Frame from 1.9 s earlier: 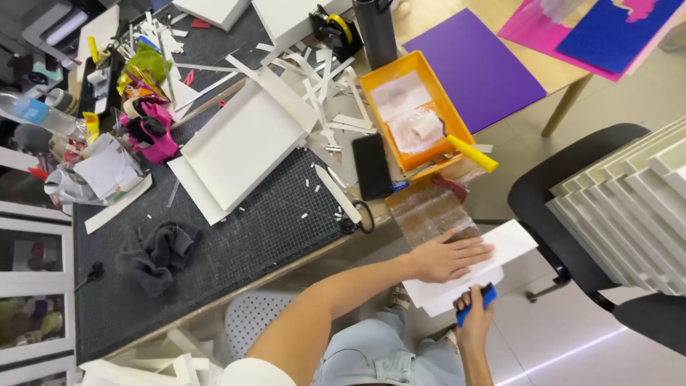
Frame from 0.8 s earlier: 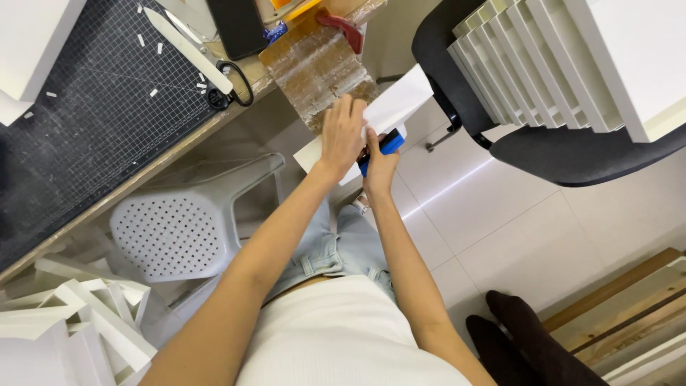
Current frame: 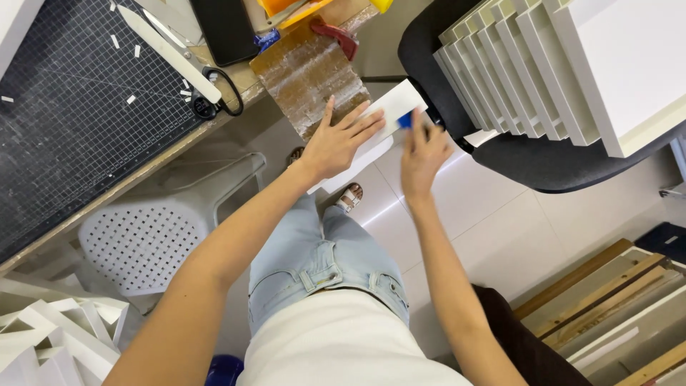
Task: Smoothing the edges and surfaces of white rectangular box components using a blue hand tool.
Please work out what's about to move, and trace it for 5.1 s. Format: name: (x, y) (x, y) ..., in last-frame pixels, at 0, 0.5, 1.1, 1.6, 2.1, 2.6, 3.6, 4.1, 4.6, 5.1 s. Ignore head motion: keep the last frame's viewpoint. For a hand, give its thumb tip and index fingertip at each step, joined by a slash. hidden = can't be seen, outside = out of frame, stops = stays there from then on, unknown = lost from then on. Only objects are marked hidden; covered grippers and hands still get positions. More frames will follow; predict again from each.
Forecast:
blue squeegee with black felt edge: (409, 121) (407, 122) (364, 154) (378, 145) (364, 168) (376, 159) (333, 165) (362, 140) (365, 138) (347, 146)
white paper-wrapped box tray: (362, 135) (361, 137) (365, 138) (364, 135) (380, 126) (381, 125) (379, 122) stops
left hand: (354, 138)/(386, 120) (352, 140)/(383, 120) (357, 139)/(372, 122) (323, 177)/(297, 165) (341, 164)/(316, 156) (327, 168)/(316, 156) (306, 159)/(312, 151) (306, 159)/(318, 151) (313, 158)/(315, 152) (337, 158)/(316, 147)
right hand: (409, 131)/(414, 110) (406, 133)/(413, 113) (364, 162)/(368, 145) (373, 146)/(386, 126) (362, 171)/(369, 155) (374, 161)/(381, 144) (339, 172)/(335, 155) (367, 146)/(368, 129) (370, 145)/(370, 129) (352, 153)/(346, 134)

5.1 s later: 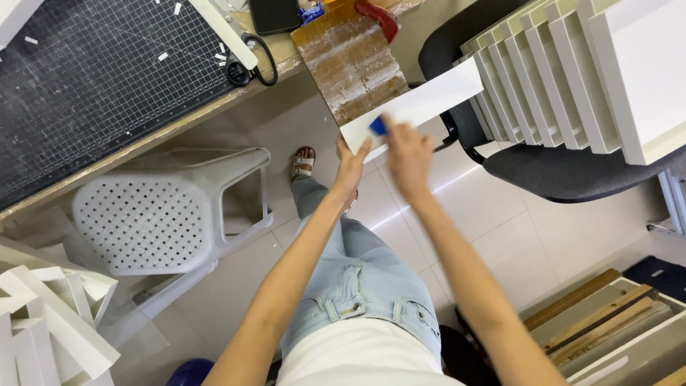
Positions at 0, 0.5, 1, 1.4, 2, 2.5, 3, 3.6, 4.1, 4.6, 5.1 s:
blue squeegee with black felt edge: (381, 128) (397, 113) (342, 144) (356, 143) (361, 156) (372, 147) (431, 134) (400, 131) (374, 148) (380, 156) (427, 126)
white paper-wrapped box tray: (412, 106) (410, 112) (410, 112) (413, 110) (413, 109) (412, 113) (414, 113) (416, 116) (417, 118) (372, 144) (358, 152)
left hand: (369, 139)/(344, 130) (378, 144)/(342, 125) (374, 151)/(368, 136) (371, 159)/(351, 134) (372, 161)/(353, 144) (377, 157)/(356, 144) (372, 159)/(354, 145) (370, 158)/(354, 149) (377, 164)/(363, 143) (332, 186)/(316, 179) (314, 193)/(301, 191)
right hand: (384, 136)/(381, 114) (400, 112)/(385, 101) (345, 144)/(329, 137) (365, 146)/(363, 125) (362, 161)/(351, 151) (376, 151)/(371, 135) (424, 132)/(445, 114) (400, 139)/(406, 119) (376, 159)/(375, 142) (392, 164)/(389, 149) (426, 134)/(437, 114)

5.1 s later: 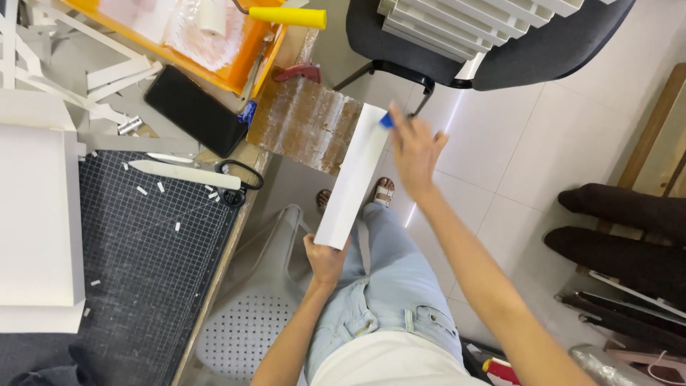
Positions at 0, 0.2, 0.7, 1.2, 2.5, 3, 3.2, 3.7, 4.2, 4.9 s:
blue squeegee with black felt edge: (389, 121) (364, 156) (383, 116) (367, 146) (363, 139) (392, 110) (391, 113) (377, 114) (375, 111) (385, 107)
white paper-wrapped box tray: (354, 176) (354, 177) (350, 176) (352, 178) (354, 178) (360, 178) (359, 175) (336, 171) (329, 170) (362, 173)
left hand: (346, 233)/(335, 240) (344, 233)/(335, 241) (343, 233)/(334, 239) (345, 233)/(335, 239) (358, 135)/(348, 121) (387, 117)/(403, 89) (385, 120)/(399, 89) (374, 131)/(382, 91) (375, 139)/(379, 91) (378, 117)/(393, 85)
right hand: (395, 126)/(390, 107) (371, 163)/(362, 151) (387, 123)/(381, 104) (374, 153)/(363, 143) (367, 159)/(385, 136) (362, 160)/(391, 134) (357, 163)/(387, 132) (325, 158)/(324, 141) (329, 149)/(326, 145) (367, 161)/(393, 128)

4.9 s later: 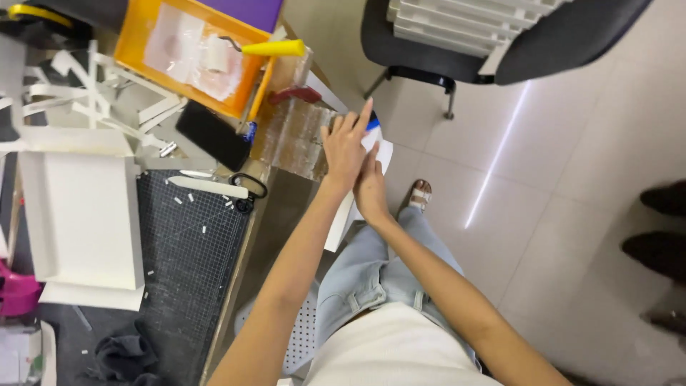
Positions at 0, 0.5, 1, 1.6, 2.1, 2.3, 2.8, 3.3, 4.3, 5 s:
blue squeegee with black felt edge: (370, 122) (365, 114) (355, 122) (359, 119) (345, 162) (332, 179) (397, 187) (354, 122) (338, 193) (349, 163)
white paper-wrapped box tray: (354, 184) (350, 189) (351, 189) (357, 177) (351, 184) (342, 173) (337, 189) (346, 163) (360, 138) (365, 128)
left hand: (367, 131)/(372, 101) (367, 124)/(358, 96) (359, 129)/(344, 106) (362, 126)/(347, 106) (352, 170)/(336, 151) (337, 188)/(325, 166) (388, 235)/(350, 232) (359, 184)/(336, 195) (371, 173)/(351, 174) (377, 173)/(350, 176)
right hand: (358, 173)/(380, 141) (361, 177)/(380, 146) (372, 152)/(373, 188) (381, 154)/(376, 150) (366, 161)/(374, 142) (362, 154)/(373, 136) (379, 174)/(369, 167) (356, 121)/(337, 127) (337, 193)/(323, 197) (351, 168)/(342, 151)

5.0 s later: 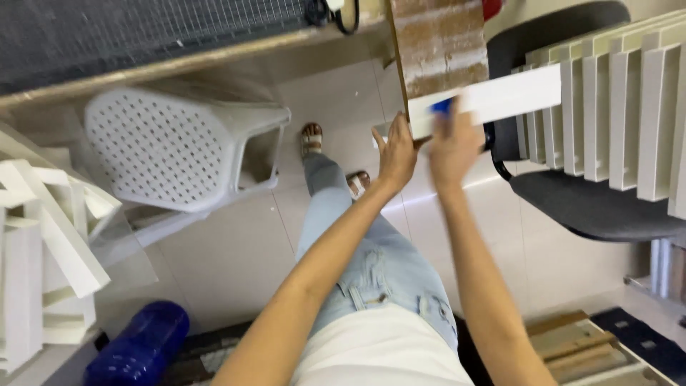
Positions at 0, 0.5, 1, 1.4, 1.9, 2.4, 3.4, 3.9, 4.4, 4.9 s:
blue squeegee with black felt edge: (444, 108) (438, 117) (501, 105) (513, 98) (562, 130) (434, 211) (450, 151) (453, 148) (457, 146) (462, 146)
white paper-wrapped box tray: (485, 102) (487, 109) (450, 114) (420, 125) (431, 122) (478, 104) (487, 117) (488, 111) (487, 112) (495, 111)
left hand: (426, 140)/(407, 116) (424, 141)/(402, 119) (398, 148)/(373, 126) (370, 155)/(350, 143) (378, 152)/(354, 131) (416, 136)/(393, 118) (477, 124)/(506, 111) (483, 123)/(506, 109) (480, 123)/(504, 109) (485, 121)/(506, 109)
right hand: (436, 114)/(456, 94) (435, 129)/(451, 101) (496, 108)/(520, 89) (510, 104)/(534, 81) (564, 125)/(596, 119) (441, 199)/(435, 202) (451, 145)/(453, 150) (453, 141)/(464, 147) (456, 141)/(466, 147) (463, 141)/(476, 148)

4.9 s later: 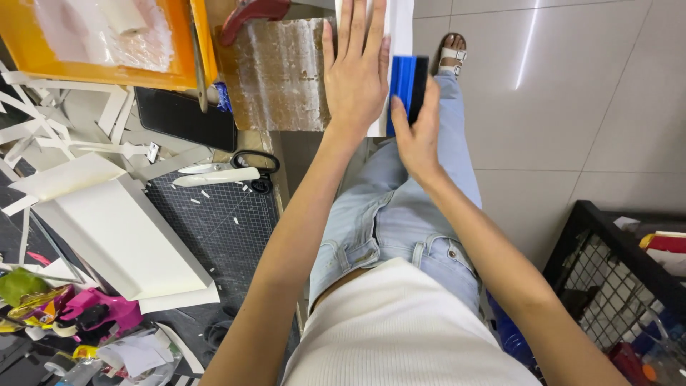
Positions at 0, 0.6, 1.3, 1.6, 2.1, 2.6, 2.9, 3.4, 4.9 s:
blue squeegee with black felt edge: (407, 92) outside outside outside outside outside outside outside (263, 127)
white paper-wrapped box tray: (371, 48) (361, 23) outside outside (364, 58) (362, 68) (361, 67) (365, 68) (365, 105)
left hand: (387, 39)/outside (390, 37)/outside (386, 37)/outside (388, 36)/outside (386, 92)/(366, 42) (386, 101)/(362, 52) (386, 100)/(361, 51) (387, 99)/(362, 48) (380, 77)/(361, 50)
right hand: (399, 93)/(418, 65) outside unknown

